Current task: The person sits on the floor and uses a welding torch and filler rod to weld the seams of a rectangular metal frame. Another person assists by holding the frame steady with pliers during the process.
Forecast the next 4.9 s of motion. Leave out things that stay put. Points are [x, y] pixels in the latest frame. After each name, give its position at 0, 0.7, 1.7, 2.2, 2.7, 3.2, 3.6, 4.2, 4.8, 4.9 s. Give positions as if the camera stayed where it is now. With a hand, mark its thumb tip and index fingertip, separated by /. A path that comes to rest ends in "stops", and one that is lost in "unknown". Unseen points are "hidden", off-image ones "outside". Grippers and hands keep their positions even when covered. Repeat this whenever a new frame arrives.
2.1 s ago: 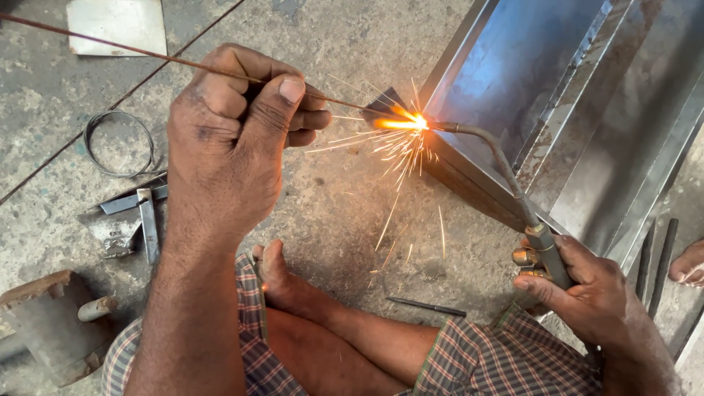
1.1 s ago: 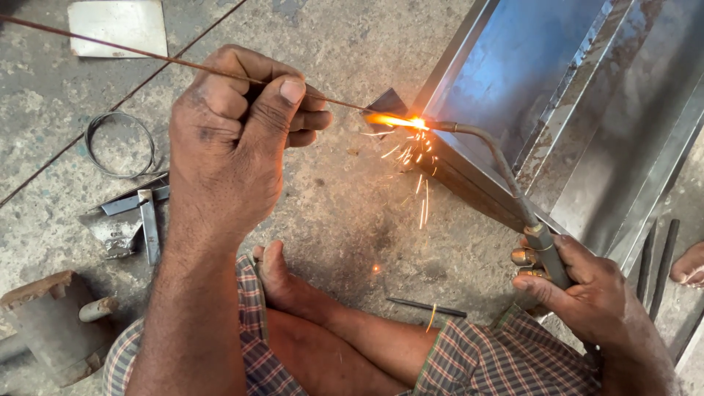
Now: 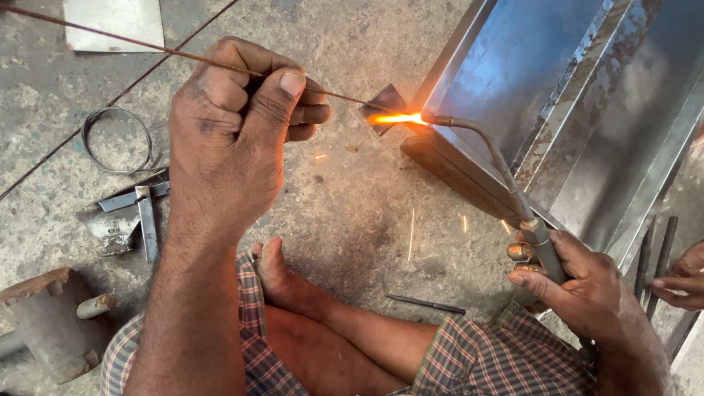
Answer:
gas welding torch: [528, 216] [537, 214] [655, 203] [640, 202] [644, 200] [636, 204] [631, 205] [629, 203] [621, 202] [620, 202]
thin copper-colored filler rod: [205, 61] [204, 58] [235, 74] [248, 71] [250, 66] [252, 63] [244, 56] stops
left hand: [286, 72]/[296, 85] [285, 66]/[292, 79] [255, 72]/[271, 83] [264, 71]/[277, 86] [266, 68]/[277, 81] stops
right hand: [516, 276]/[523, 239] [521, 275]/[533, 237] [634, 314]/outside [632, 316]/outside [638, 311]/outside [622, 311]/outside [620, 307]/outside [620, 314]/outside [606, 309]/[693, 315] [612, 310]/[701, 320]

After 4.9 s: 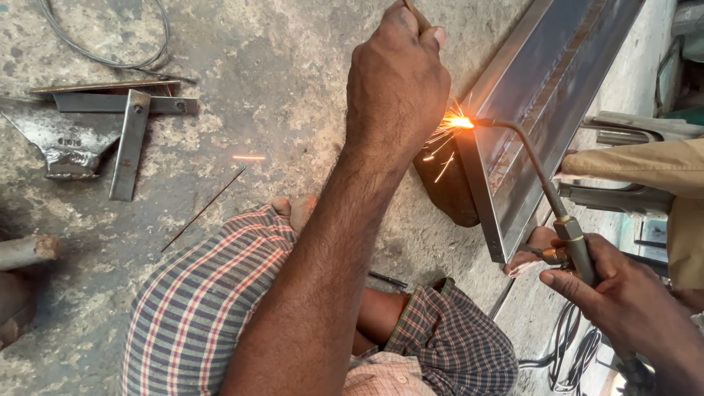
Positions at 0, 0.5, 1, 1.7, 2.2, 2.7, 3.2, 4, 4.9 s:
thin copper-colored filler rod: [409, 7] [413, 8] [415, 8] [452, 111] [452, 109] hidden hidden hidden hidden
right hand: [549, 278]/[586, 284] [548, 277]/[572, 271] [547, 276]/[569, 270] [545, 277]/[578, 277] [543, 277]/[567, 267] [538, 274]/[560, 262] [539, 276]/[569, 269] [538, 276]/[562, 263] [535, 273]/[560, 263]

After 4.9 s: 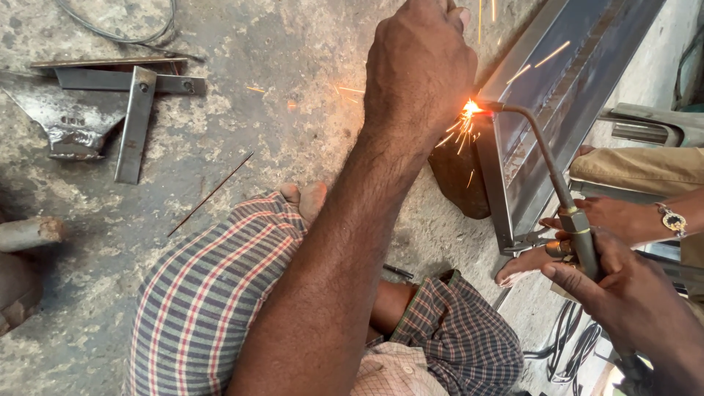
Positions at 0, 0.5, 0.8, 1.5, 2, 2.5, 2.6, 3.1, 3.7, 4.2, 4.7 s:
left hand: [459, 17]/[452, 21] [458, 23]/[451, 27] [458, 20]/[452, 25] [455, 27]/[450, 26] [456, 35]/[451, 29] [457, 33]/[450, 30] [457, 32]/[449, 31] [456, 38]/[447, 34] [457, 45]/[452, 40] [455, 40]/[452, 42] [463, 38]/[450, 35]
right hand: [547, 267]/[573, 258] [547, 268]/[578, 260] [547, 268]/[575, 257] [548, 272]/[567, 253] [546, 270]/[570, 258] [548, 268]/[560, 253] [546, 269]/[565, 257] stops

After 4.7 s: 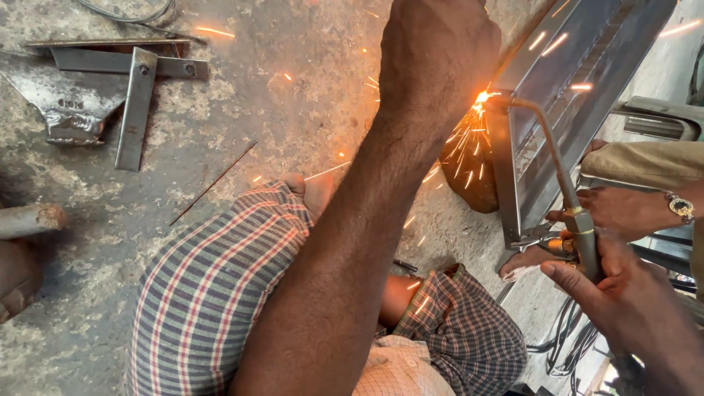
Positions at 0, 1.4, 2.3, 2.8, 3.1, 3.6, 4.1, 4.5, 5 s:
gas welding torch: [572, 204] [586, 198] [590, 207] [545, 209] [537, 214] [536, 210] [500, 207] [487, 202] [490, 201]
thin copper-colored filler rod: hidden hidden [535, 33] outside outside outside [607, 43] [600, 80] [583, 78]
left hand: [479, 21]/[465, 18] [477, 18]/[473, 21] outside/[526, 11] [555, 55]/[545, 67] [569, 56]/[559, 66] [587, 47]/[577, 58] [621, 91]/[602, 90] [601, 105]/[592, 106] [590, 104]/[582, 102]
right hand: [549, 269]/[575, 254] [560, 272]/[595, 258] [564, 263]/[570, 227] [529, 258]/[533, 243] [526, 266]/[527, 242] [515, 260]/[521, 238] [492, 254]/[485, 230] [481, 248]/[473, 229] [485, 245]/[473, 225]

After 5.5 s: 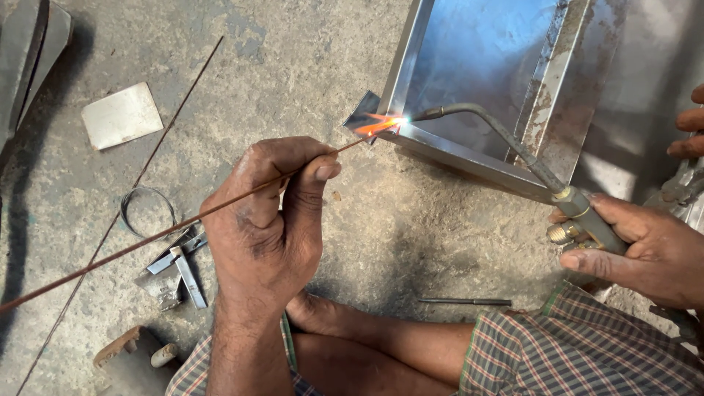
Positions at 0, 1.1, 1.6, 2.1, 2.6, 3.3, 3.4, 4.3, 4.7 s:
thin copper-colored filler rod: [201, 216] [200, 214] [200, 212] [192, 218] [185, 221] stops

